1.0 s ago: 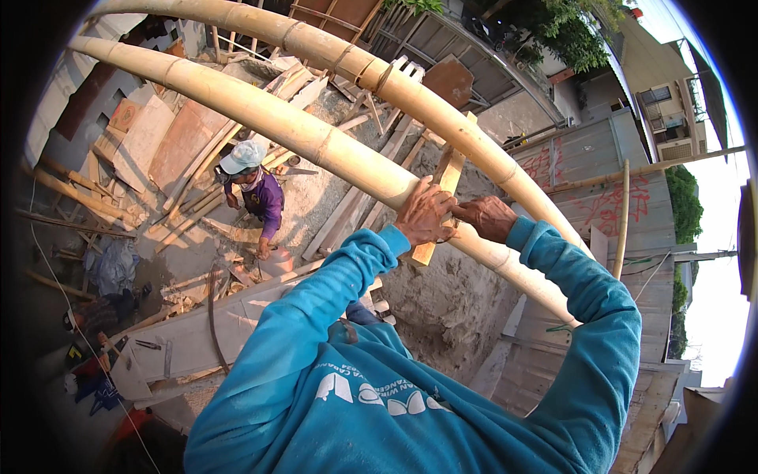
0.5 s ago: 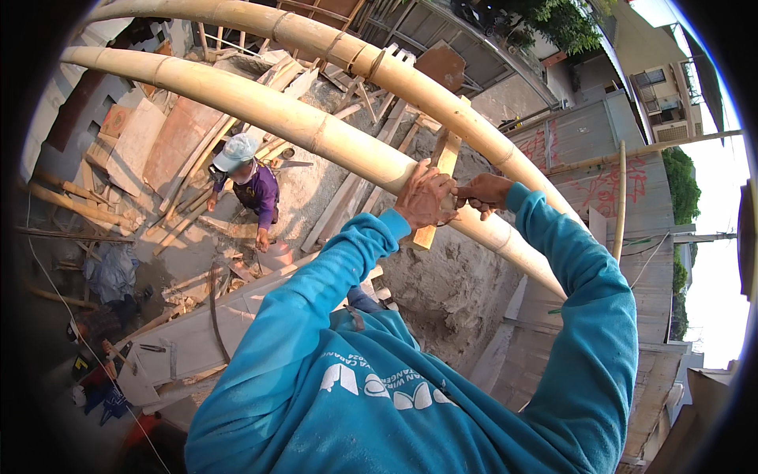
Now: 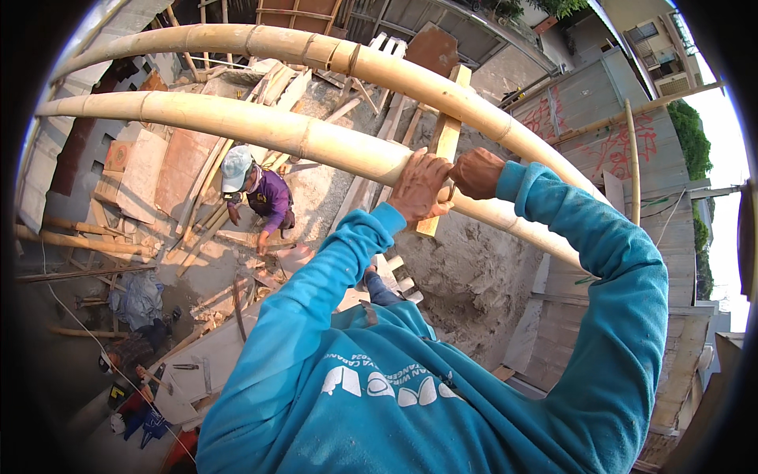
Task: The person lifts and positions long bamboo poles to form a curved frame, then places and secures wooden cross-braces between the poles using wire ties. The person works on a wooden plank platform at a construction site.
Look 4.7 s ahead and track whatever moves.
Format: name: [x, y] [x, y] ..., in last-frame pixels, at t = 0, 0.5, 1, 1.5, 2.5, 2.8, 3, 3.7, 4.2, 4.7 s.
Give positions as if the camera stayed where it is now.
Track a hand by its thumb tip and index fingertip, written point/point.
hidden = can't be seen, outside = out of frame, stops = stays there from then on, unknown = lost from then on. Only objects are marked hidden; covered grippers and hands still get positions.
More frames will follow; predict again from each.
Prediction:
left hand: [449, 203]/[450, 171] [447, 203]/[451, 171] [449, 198]/[452, 170] [456, 203]/[456, 170] [466, 197]/[462, 170] [445, 196]/[448, 164] [443, 199]/[448, 166] [426, 192]/[434, 152] [391, 187]/[429, 151] [404, 200]/[432, 156]
right hand: [466, 181]/[469, 179] [457, 184]/[461, 194] [469, 181]/[468, 176] [424, 336]/[424, 330] [454, 289]/[451, 288] [428, 280]/[423, 279] [417, 290]/[411, 290] [411, 200]/[419, 189] [401, 202]/[405, 193] [403, 209]/[408, 195]

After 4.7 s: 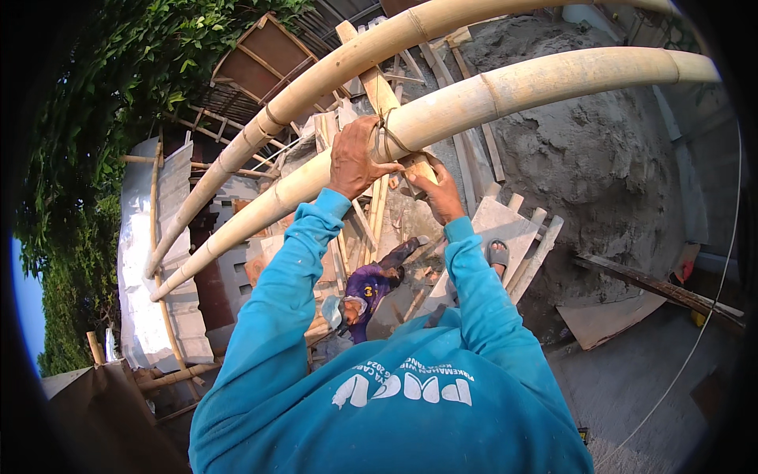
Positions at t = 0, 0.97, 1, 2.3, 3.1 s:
metal pincers: hidden hidden hidden [436, 250] [509, 257]
left hand: [401, 168]/[377, 117] [409, 163]/[395, 113] [409, 160]/[394, 111] [408, 164]/[388, 117] [425, 154]/[407, 107]
right hand: [411, 175]/[417, 155] [422, 175]/[430, 153] [423, 173]/[430, 152] [434, 259]/[431, 246] [529, 253]/[522, 255]

